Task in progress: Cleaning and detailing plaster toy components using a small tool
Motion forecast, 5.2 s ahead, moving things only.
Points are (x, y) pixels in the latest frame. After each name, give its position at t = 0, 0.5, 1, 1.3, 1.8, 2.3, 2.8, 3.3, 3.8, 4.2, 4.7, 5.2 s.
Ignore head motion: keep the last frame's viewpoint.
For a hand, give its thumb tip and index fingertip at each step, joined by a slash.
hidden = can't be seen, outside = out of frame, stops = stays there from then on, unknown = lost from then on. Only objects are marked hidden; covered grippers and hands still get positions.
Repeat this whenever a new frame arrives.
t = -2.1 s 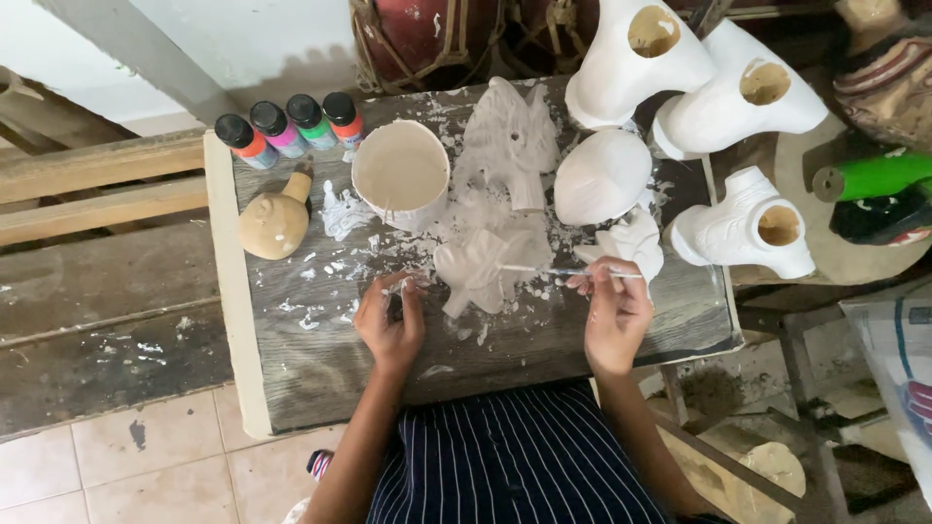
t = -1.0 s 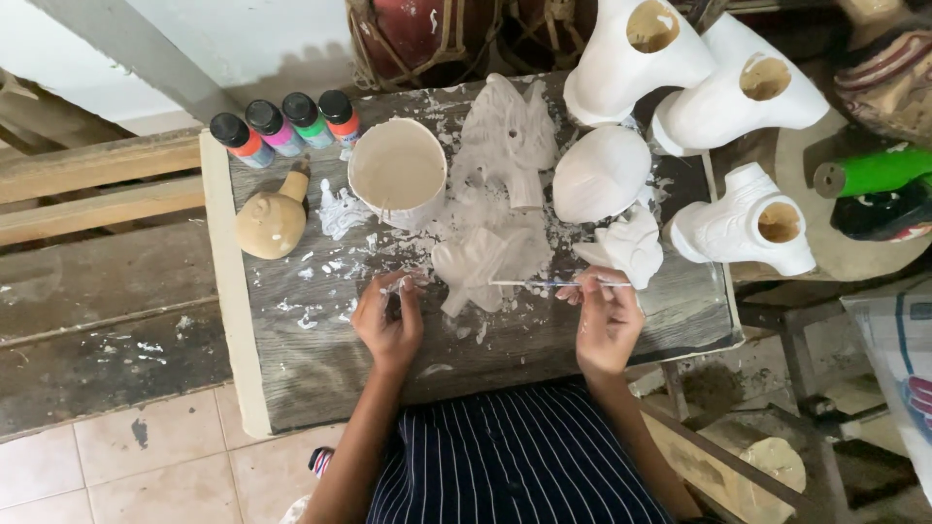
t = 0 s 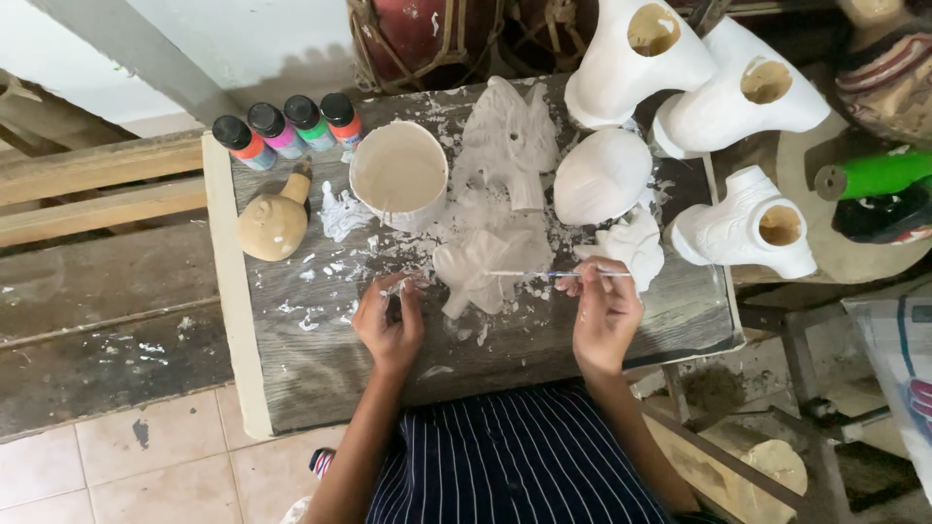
thin paintbrush: (558, 274) (554, 273) (550, 270) (559, 247) (544, 264) (544, 282) (536, 295) (536, 292) (566, 285) (572, 280) (539, 292) (570, 285)
left hand: (404, 280)/(413, 283) (404, 280)/(415, 285) (404, 278)/(413, 280) (403, 278)/(412, 280) (405, 278)/(414, 281) (389, 282)/(414, 282) (372, 290)/(410, 287) (376, 291)/(414, 279) stops
right hand: (590, 268)/(581, 271) (585, 264)/(579, 264) (581, 262)/(573, 264) (588, 241)/(580, 244) (572, 254)/(563, 258) (574, 276)/(563, 274) (564, 289)/(560, 291) (563, 289)/(557, 289) (596, 282)/(585, 282) (603, 275)/(596, 279) (562, 289)/(556, 289) (602, 282)/(593, 288)

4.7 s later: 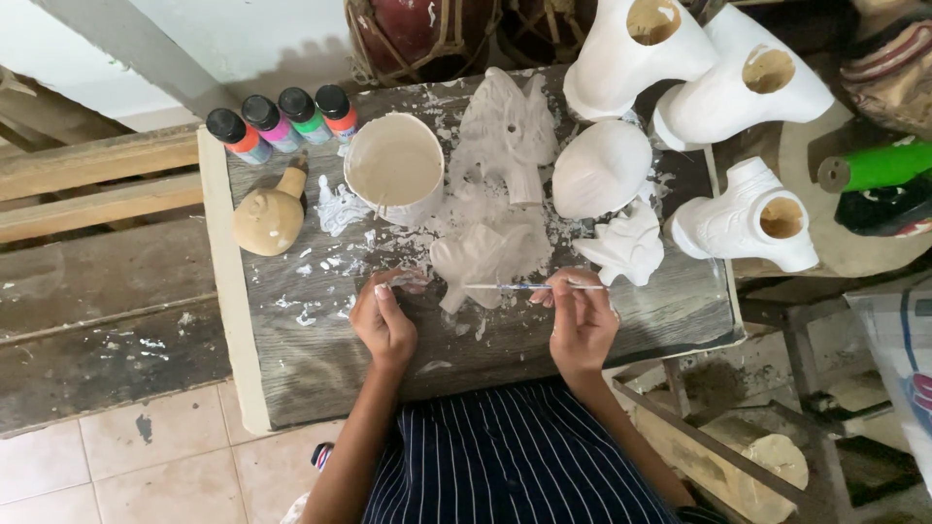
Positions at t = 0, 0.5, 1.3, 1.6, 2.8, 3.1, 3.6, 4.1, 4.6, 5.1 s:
thin paintbrush: (536, 287) (567, 279) (569, 282) (568, 292) (564, 284) stops
right hand: (559, 283)/(552, 283) (599, 276)/(590, 282) (595, 280)/(590, 280) (594, 286)/(587, 288) (585, 274)/(579, 276) stops

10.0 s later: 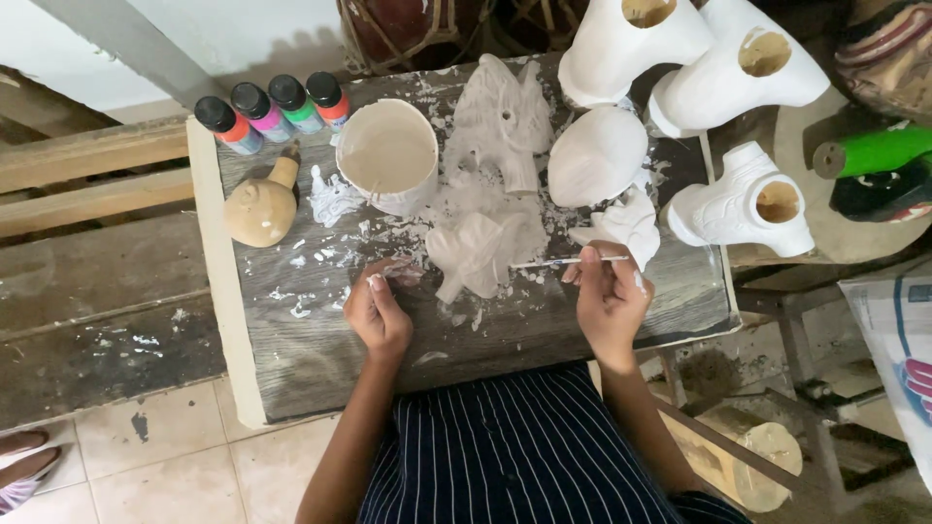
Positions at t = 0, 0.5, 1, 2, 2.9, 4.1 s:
thin paintbrush: (569, 262) (582, 255) (577, 256) (523, 302) (485, 331) (505, 342)
left hand: (367, 277)/(402, 261) (368, 275)/(404, 259) (369, 274)/(402, 260) (363, 279)/(395, 262) (358, 284)/(395, 266) (361, 282)/(396, 280)
right hand: (591, 247)/(578, 259) (608, 245)/(594, 257) (599, 247)/(586, 255) (530, 295)/(524, 297) (489, 357)/(490, 355) (504, 348)/(493, 348)

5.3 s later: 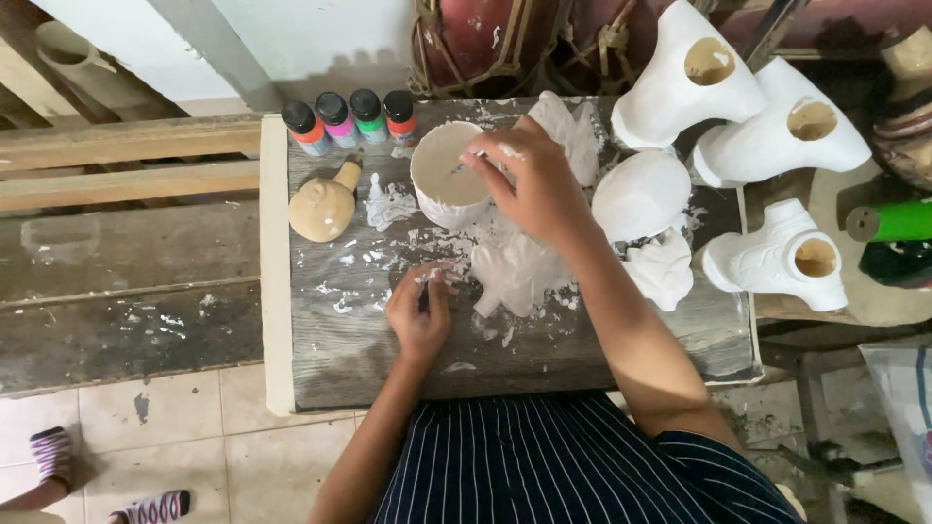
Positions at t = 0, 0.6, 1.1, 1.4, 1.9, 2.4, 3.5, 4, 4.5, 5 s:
thin paintbrush: (466, 163) (634, 206) (619, 297) (613, 297) (617, 292) (613, 288) (621, 282) (620, 283) (612, 290) (603, 294)
right hand: (467, 163)/(468, 154) (699, 204)/(672, 206) (662, 291)/(642, 300) (655, 292)/(637, 300) (661, 289)/(641, 298) (654, 282)/(636, 291) (666, 277)/(647, 287) (663, 281)/(643, 291) (644, 279)/(627, 290) (630, 282)/(617, 297)

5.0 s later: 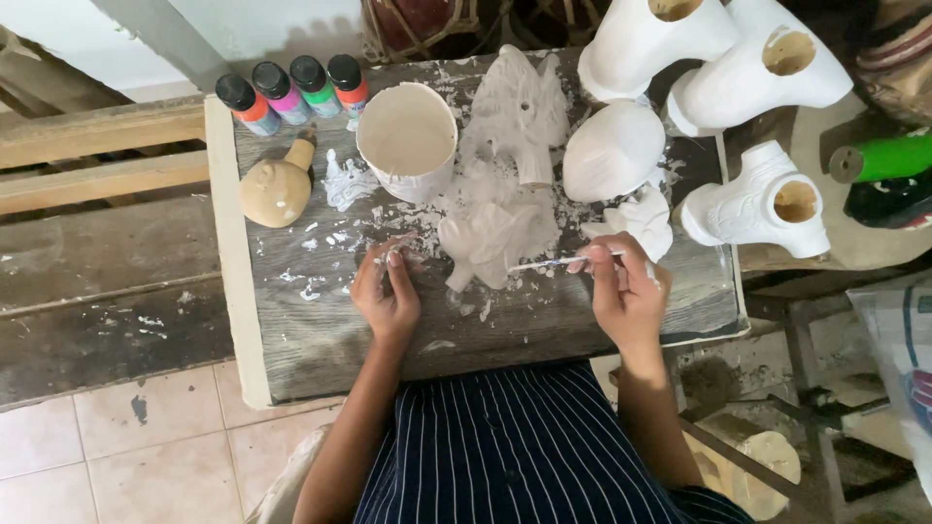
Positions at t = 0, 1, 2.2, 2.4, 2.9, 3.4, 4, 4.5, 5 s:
thin paintbrush: (568, 261) (572, 248) (580, 237) (575, 247) (586, 241) (585, 249) (587, 240) (589, 246) (580, 252)
right hand: (594, 245)/(583, 262) (611, 242)/(592, 252) (624, 240)/(607, 245) (608, 235)/(595, 248) (623, 235)/(606, 247) (619, 238)/(603, 251) (626, 237)/(610, 248) (624, 240)/(605, 252) (610, 238)/(597, 254)

